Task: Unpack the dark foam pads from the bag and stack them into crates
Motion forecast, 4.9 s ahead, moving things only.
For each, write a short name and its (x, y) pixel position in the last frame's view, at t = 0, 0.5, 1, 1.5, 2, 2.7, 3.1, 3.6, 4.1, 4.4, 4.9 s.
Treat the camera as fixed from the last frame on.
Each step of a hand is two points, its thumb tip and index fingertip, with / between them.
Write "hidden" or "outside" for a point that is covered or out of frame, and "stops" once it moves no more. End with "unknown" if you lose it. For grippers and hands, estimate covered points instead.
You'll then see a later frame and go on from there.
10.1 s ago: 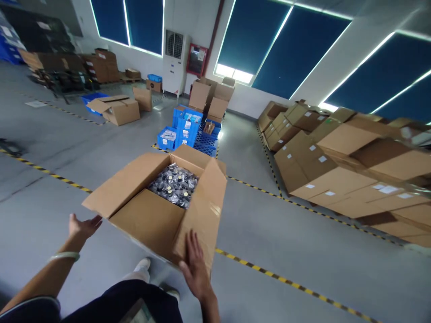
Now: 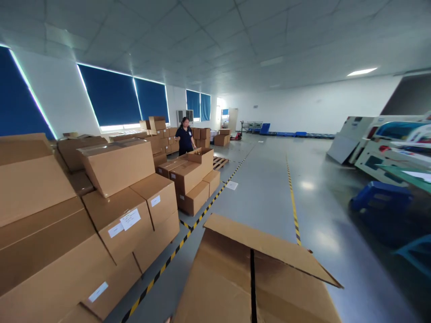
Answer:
large cardboard box: hidden hidden (279, 225) (290, 199) (293, 187) (289, 168) (286, 158) (277, 153) (272, 153) (268, 149) (262, 143)
green wheeled cart: hidden hidden (292, 273) (294, 227) (297, 203) (295, 180) (287, 167) (280, 161) (277, 157) (271, 153) (264, 146)

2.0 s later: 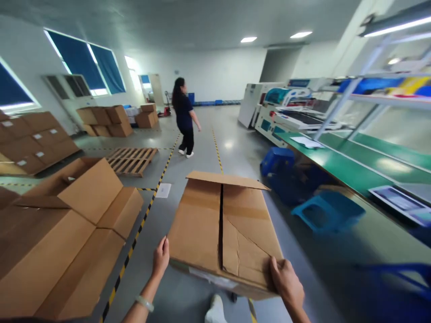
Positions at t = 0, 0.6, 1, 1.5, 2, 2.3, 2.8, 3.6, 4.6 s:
large cardboard box: (222, 233) (213, 174) (207, 151) (198, 138) (194, 136) (190, 131) (184, 122) (180, 114) (178, 107)
green wheeled cart: (234, 297) (222, 199) (211, 169) (203, 152) (200, 144) (194, 136) (186, 127) (178, 119) (178, 111)
left hand: (166, 238)/(168, 234) (178, 182)/(178, 183) (180, 155)/(179, 156) unknown
right hand: (272, 253)/(273, 262) (240, 177)/(243, 183) (227, 157)/(232, 161) (214, 138)/(217, 141) (208, 132)/(210, 136) (204, 129)/(205, 131) (194, 122)/(196, 125) unknown

